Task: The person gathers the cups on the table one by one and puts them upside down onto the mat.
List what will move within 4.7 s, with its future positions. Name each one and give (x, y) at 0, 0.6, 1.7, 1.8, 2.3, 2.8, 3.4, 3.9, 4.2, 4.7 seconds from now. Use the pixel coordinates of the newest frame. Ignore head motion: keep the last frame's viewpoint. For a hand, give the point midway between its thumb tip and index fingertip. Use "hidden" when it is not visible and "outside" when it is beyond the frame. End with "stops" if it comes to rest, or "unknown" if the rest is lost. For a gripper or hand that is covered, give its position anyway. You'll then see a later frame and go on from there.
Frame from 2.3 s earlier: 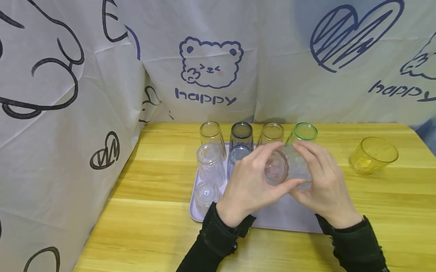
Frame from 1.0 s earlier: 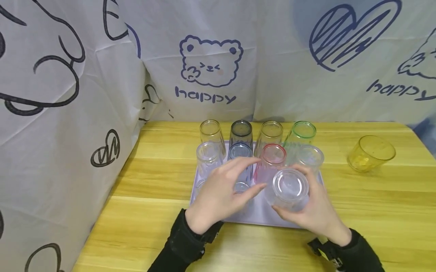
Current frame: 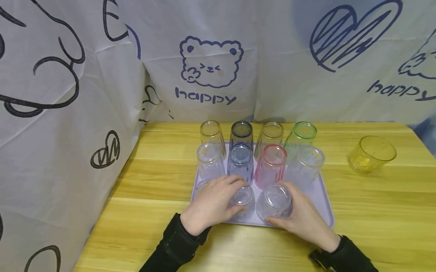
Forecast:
left hand: (244, 194) (243, 193) (242, 191) (242, 191) (247, 188) (257, 178) (279, 175) (314, 175) (342, 176) (366, 170)
right hand: (267, 199) (270, 198) (273, 199) (273, 198) (281, 192) (305, 184) (326, 177) (356, 171) (380, 167) (384, 156)

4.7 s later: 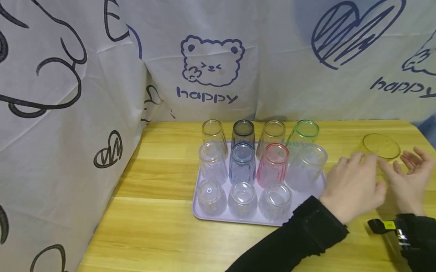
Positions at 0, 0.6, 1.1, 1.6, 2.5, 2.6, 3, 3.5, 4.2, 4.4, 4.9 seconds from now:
yellow glass cup: (376, 150) (376, 151) (375, 155) (375, 157) (379, 149) (379, 146) (363, 140) (339, 139) (324, 144) stops
left hand: (369, 169) (355, 170) (354, 172) (352, 172) (357, 165) (354, 162) (324, 151) (301, 148) (299, 152) (300, 153) (303, 153)
right hand: (387, 154) (373, 147) (371, 150) (369, 150) (369, 145) (368, 143) (355, 135) (335, 131) (322, 134) (320, 135) (318, 135)

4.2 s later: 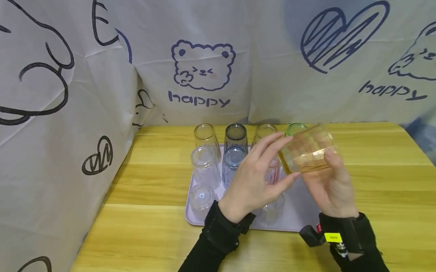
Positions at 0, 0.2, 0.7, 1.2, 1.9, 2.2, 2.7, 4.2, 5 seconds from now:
yellow glass cup: (309, 150) (308, 150) (305, 151) (302, 150) (292, 151) (293, 153) (293, 160) (324, 192) (309, 206)
left hand: (290, 155) (290, 156) (294, 157) (292, 155) (280, 150) (283, 151) (291, 156) (244, 187) (227, 197)
right hand: (312, 137) (309, 138) (308, 138) (305, 139) (307, 152) (296, 156) (291, 155) (308, 188) (295, 202)

